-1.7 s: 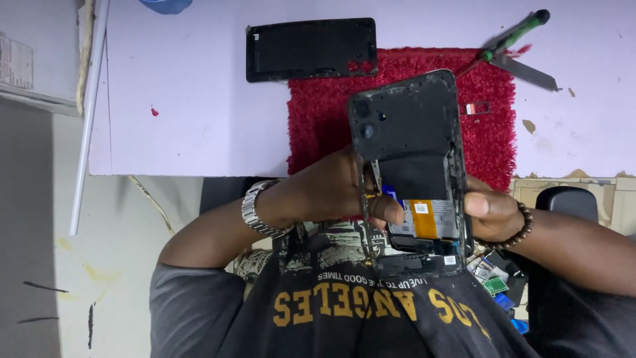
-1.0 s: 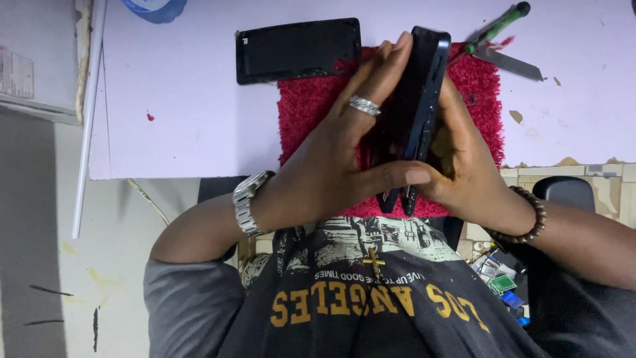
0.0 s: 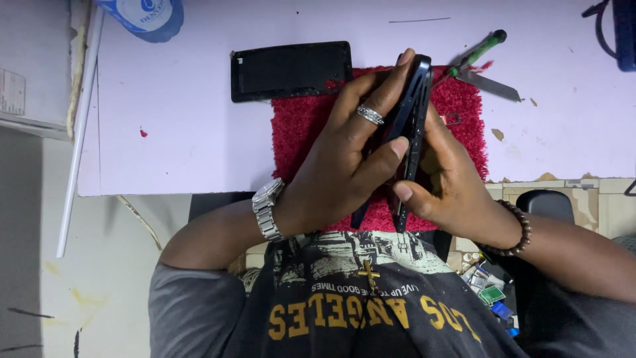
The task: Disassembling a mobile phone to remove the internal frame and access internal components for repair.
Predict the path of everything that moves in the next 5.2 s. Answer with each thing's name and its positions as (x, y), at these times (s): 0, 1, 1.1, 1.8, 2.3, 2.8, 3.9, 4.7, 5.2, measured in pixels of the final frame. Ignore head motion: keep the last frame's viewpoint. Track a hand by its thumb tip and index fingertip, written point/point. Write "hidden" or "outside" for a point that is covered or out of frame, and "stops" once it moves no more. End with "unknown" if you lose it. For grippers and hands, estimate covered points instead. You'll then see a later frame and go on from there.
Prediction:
phone body with blue circuit board and battery: (413, 149) (463, 130) (468, 131) (417, 174) (447, 131) (455, 159) (450, 159) (450, 155) (456, 135)
black phone inner frame: (397, 134) (419, 131) (426, 135) (421, 160) (446, 172) (441, 225) (436, 217) (438, 215) (445, 225)
left hand: (403, 139)/(406, 60) (440, 195)/(401, 117) (445, 204)/(399, 123) (358, 125)/(383, 88) (392, 163)/(397, 102) (385, 173)/(397, 168) (401, 150)/(414, 141) (401, 140)/(407, 132) (406, 222)/(421, 197)
right hand: (398, 184)/(405, 85) (421, 204)/(427, 129) (419, 208)/(405, 181) (425, 156)/(404, 135) (428, 159)/(442, 128) (436, 162)/(436, 141) (433, 170)/(429, 176) (432, 168)/(439, 175) (439, 151)/(441, 133)

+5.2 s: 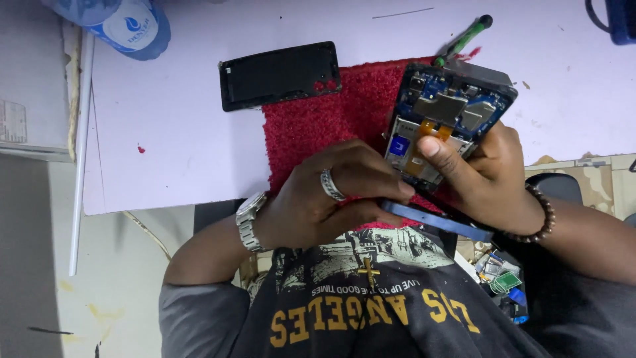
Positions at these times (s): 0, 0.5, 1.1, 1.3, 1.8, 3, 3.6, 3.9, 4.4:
phone body with blue circuit board and battery: (442, 125) (453, 100) (450, 84) (452, 90) (422, 124) (395, 145) (386, 141) (387, 142) (394, 137)
black phone inner frame: (432, 217) (389, 177) (268, 94) (279, 111) (283, 116) stops
left hand: (395, 217)/(406, 191) (356, 181)/(349, 158) (288, 132)/(274, 123) (307, 135)/(317, 133) (399, 176)/(390, 135) (393, 169)/(390, 142) (389, 166)/(388, 139) (389, 164)/(386, 137) (388, 169)/(376, 149)
right hand: (426, 143)/(428, 124) (443, 110)/(445, 79) (568, 54)/(440, 23) (572, 62)/(431, 42) (545, 104)/(408, 79) (432, 158)/(416, 151) (416, 160)/(429, 145) (428, 153)/(440, 139) (443, 162)/(439, 152)

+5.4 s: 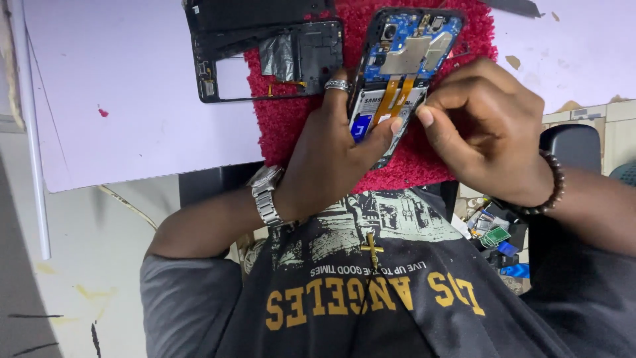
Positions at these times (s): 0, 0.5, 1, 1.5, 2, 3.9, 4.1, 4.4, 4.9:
phone body with blue circuit board and battery: (402, 87) (385, 74) (394, 81) (398, 83) (380, 74) (402, 97) (403, 96) (401, 94) (391, 96)
left hand: (399, 123)/(369, 78) (390, 117)/(360, 97) (392, 121)/(367, 80) (394, 128)/(362, 84) (385, 113)/(352, 104) (391, 137)/(371, 122) (391, 136)/(377, 120) (389, 137)/(377, 116) (385, 127)/(384, 97)
right hand: (425, 109)/(432, 115) (463, 190)/(492, 189) (413, 106)/(426, 96) (417, 106)/(424, 115) (440, 196)/(459, 181) unknown

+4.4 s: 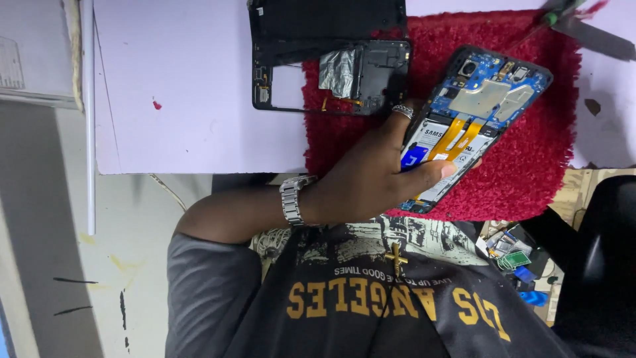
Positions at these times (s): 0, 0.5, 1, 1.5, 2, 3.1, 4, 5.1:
phone body with blue circuit board and battery: (469, 124) (460, 126) (459, 128) (447, 127) (409, 118) (420, 96) (441, 95) (506, 113)
left hand: (449, 169)/(435, 141) (450, 161)/(448, 123) (444, 145)/(447, 117) (395, 128)/(407, 146) (362, 112)/(400, 123) (419, 141)/(416, 108) (423, 148)/(430, 106) (449, 236)/(465, 207)

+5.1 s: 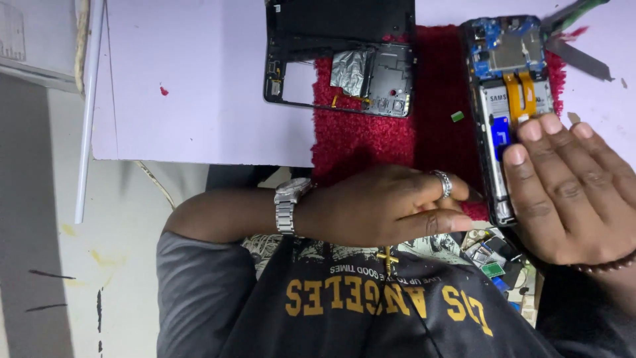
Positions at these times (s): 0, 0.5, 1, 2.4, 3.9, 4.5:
phone body with blue circuit board and battery: (512, 114) (457, 118) (439, 101) (462, 109) (493, 104) (509, 123)
left hand: (461, 224)/(470, 202) (430, 151)/(437, 116) (420, 132)/(421, 92) (435, 143)/(443, 92) (447, 155)/(452, 111) (464, 179)/(472, 137)
right hand: (512, 171)/(507, 150) (448, 186)/(428, 180) (484, 163)/(480, 157) (485, 166)/(482, 149) (486, 163)/(498, 154) (481, 144)/(499, 143)

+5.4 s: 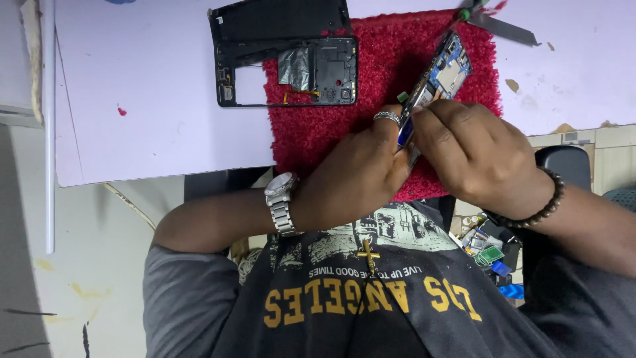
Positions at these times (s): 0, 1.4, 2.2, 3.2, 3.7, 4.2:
phone body with blue circuit board and battery: (433, 94) (449, 123) (457, 116) (477, 120) (489, 81) (490, 76)
left hand: (403, 154)/(403, 122) (415, 180)/(417, 143) (412, 178)/(419, 142) (423, 190)/(433, 146) (416, 142)/(434, 104) (443, 142)/(436, 107)
right hand: (421, 119)/(419, 108) (445, 140)/(440, 138) (453, 148)/(448, 129) (452, 156)/(471, 149) (445, 134)/(460, 126) (448, 127)/(455, 139)

